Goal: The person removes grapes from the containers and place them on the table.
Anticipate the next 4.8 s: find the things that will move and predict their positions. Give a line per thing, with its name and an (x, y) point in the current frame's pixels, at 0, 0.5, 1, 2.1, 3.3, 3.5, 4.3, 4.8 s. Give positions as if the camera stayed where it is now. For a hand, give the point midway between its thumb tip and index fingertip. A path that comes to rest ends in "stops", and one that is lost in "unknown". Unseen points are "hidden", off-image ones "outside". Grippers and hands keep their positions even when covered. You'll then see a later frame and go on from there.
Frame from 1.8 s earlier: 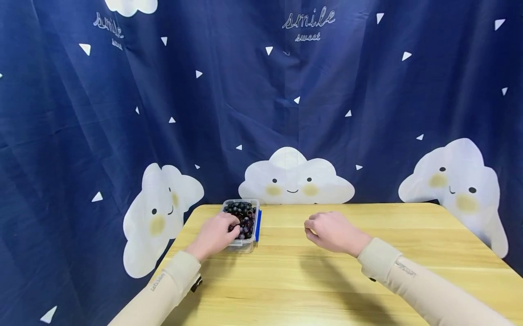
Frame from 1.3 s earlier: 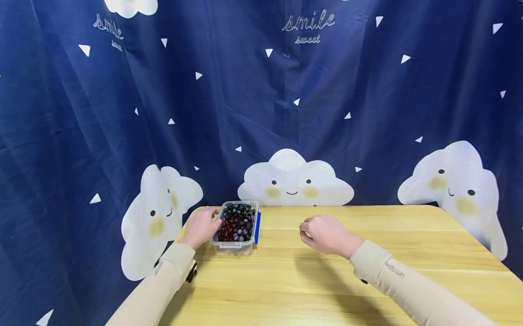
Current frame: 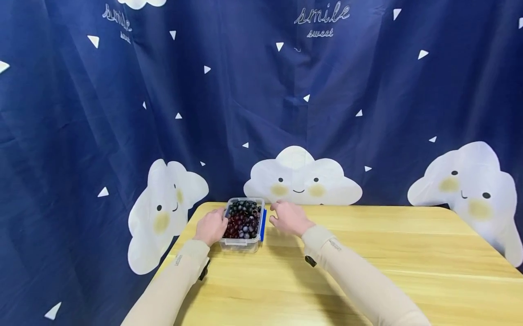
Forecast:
clear plastic container with blue clips: (244, 225) (244, 225) (243, 225) (252, 231) (268, 244) (270, 245) stops
bunch of dark green-black grapes: (245, 208) (245, 208) (245, 208) (254, 215) (268, 225) (271, 226) stops
left hand: (223, 214) (223, 214) (223, 214) (233, 219) (245, 233) (246, 235) (249, 237) (250, 231)
right hand: (270, 215) (262, 211) (257, 211) (269, 218) (283, 231) (285, 232) (289, 236) (288, 236)

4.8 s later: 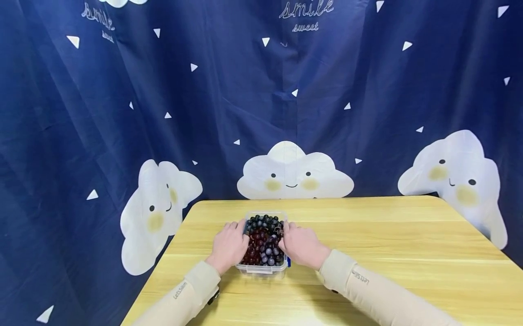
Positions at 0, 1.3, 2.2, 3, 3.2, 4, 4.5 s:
bunch of dark green-black grapes: (265, 224) (264, 225) (264, 225) (270, 231) stops
right hand: (281, 231) (276, 222) (262, 222) stops

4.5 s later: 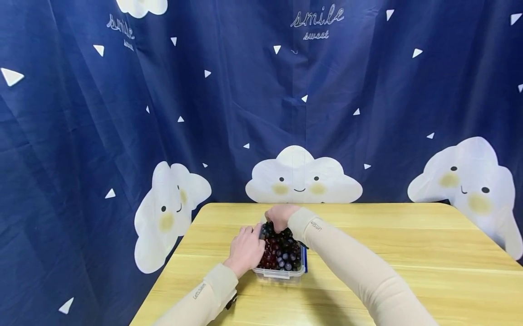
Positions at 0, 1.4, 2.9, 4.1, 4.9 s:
bunch of dark green-black grapes: (280, 235) (281, 231) (288, 213) (319, 218) (329, 232)
right hand: (272, 228) (271, 227) (277, 212) (310, 214) (321, 228)

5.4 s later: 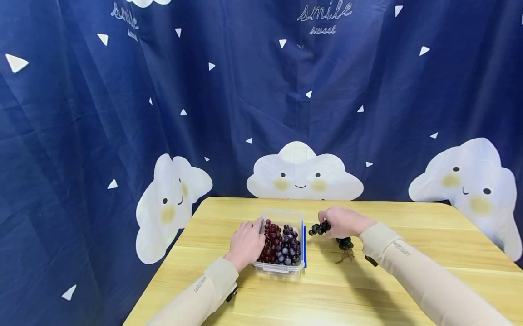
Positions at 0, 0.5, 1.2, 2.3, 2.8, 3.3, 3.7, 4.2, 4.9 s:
bunch of dark green-black grapes: (332, 235) (330, 238) (329, 239) (328, 238) (326, 240) (326, 245) stops
right hand: (322, 232) (320, 235) (319, 235) (324, 236) (322, 238) (319, 235) (313, 230) (307, 231) (311, 237)

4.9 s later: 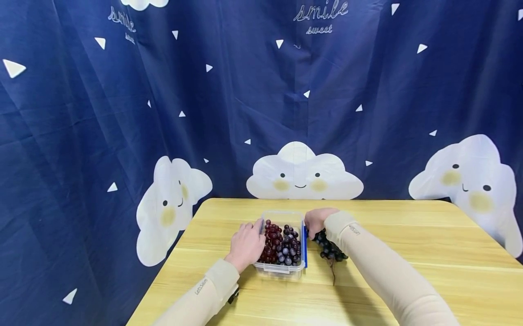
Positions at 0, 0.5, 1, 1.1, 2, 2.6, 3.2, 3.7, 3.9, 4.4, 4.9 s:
right hand: (311, 237) (315, 231) (320, 226) (320, 227) (316, 229) (320, 228) (315, 227) (320, 222) (323, 226) (325, 238) (323, 248)

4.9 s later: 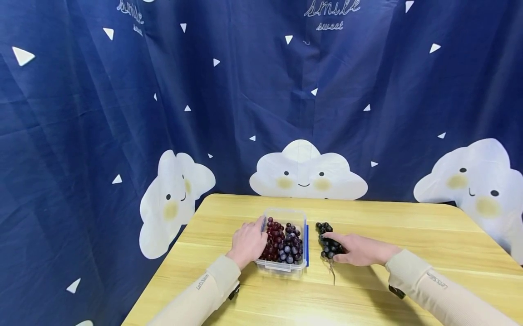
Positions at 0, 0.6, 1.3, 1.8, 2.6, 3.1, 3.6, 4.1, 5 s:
right hand: (326, 248) (324, 244) (320, 243) (321, 238) (313, 229) (293, 221) (283, 223) stops

